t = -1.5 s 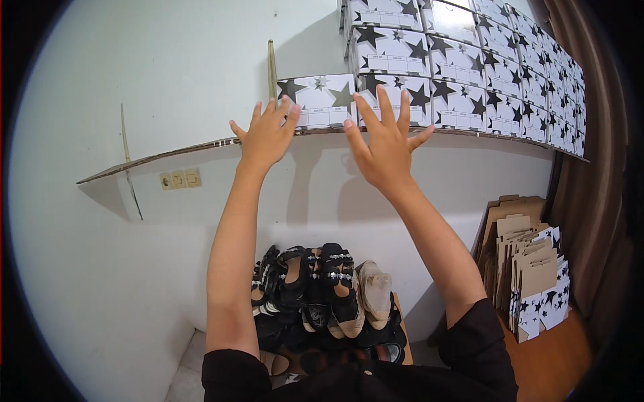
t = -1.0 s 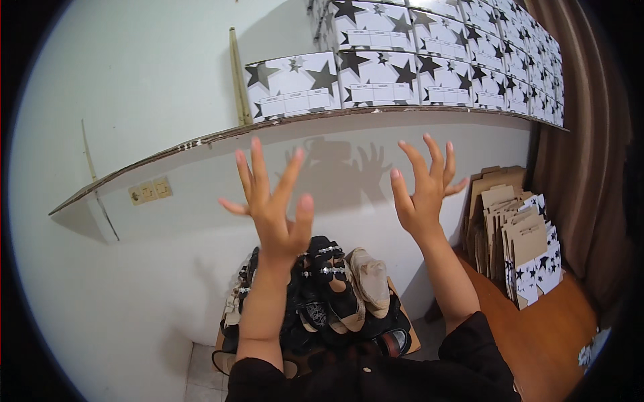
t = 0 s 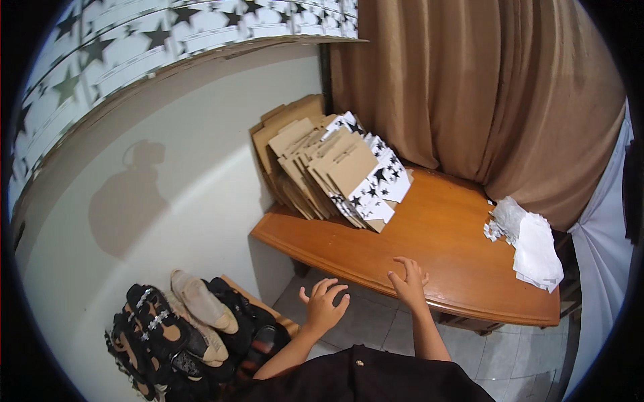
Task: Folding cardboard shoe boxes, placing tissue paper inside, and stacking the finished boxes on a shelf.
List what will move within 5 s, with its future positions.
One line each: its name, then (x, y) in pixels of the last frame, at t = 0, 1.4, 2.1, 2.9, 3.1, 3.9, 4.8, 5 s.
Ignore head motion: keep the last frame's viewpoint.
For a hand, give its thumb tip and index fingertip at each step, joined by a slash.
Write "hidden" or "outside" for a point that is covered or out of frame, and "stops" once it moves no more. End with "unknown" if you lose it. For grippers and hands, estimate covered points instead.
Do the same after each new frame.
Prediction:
star-patterned cardboard shoe box: (368, 181) (373, 171) (408, 186) (412, 200) (397, 222) (408, 240) (419, 252) (421, 248)
left hand: (348, 298)/(345, 288) (380, 235)/(380, 229) (356, 182)/(361, 187) (348, 190)/(360, 194) (352, 208)/(359, 210) (319, 262)/(325, 263) (370, 209)/(374, 206) (385, 228)/(391, 219)
right hand: (391, 275)/(396, 262) (402, 252)/(412, 242) (470, 236)/(463, 238) (446, 236)/(441, 233) (447, 233)/(436, 231) (456, 237)/(450, 235) (473, 247)/(474, 246) (457, 245)/(466, 238)

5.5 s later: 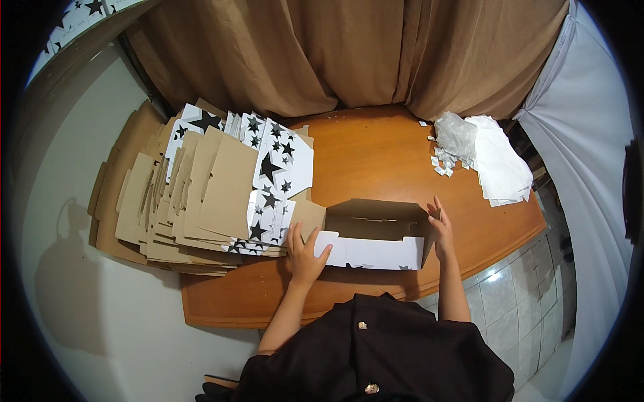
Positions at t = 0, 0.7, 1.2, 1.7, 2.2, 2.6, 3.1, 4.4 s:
star-patterned cardboard shoe box: (370, 237) (368, 235) (367, 238) (369, 239) (367, 240) (365, 238) (376, 225) (417, 228)
left hand: (328, 247)/(318, 227) (335, 255)/(335, 237) (339, 258)/(336, 239) (332, 226)/(319, 207) (342, 233)/(322, 210) (342, 233)/(311, 206) (295, 209)/(322, 204) (372, 260)/(380, 235)
right hand: (431, 219)/(435, 198) (399, 224)/(399, 212) (405, 231)/(421, 206) (403, 230)/(413, 215) (398, 235)/(410, 216) (399, 231)/(411, 211) (456, 209)/(427, 216) (459, 259)/(451, 242)

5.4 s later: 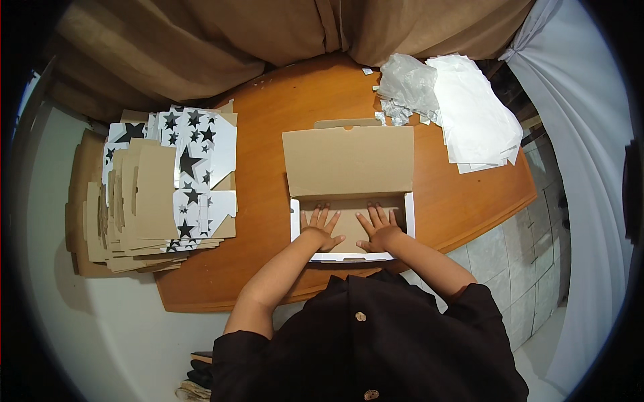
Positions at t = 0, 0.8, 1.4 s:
star-patterned cardboard shoe box: (350, 201) (355, 179) (355, 182)
left hand: (346, 239)/(338, 214) (357, 218)/(347, 190) (379, 222)/(370, 207)
right hand: (358, 244)/(356, 216) (392, 209)/(386, 192) (438, 176)/(446, 163)

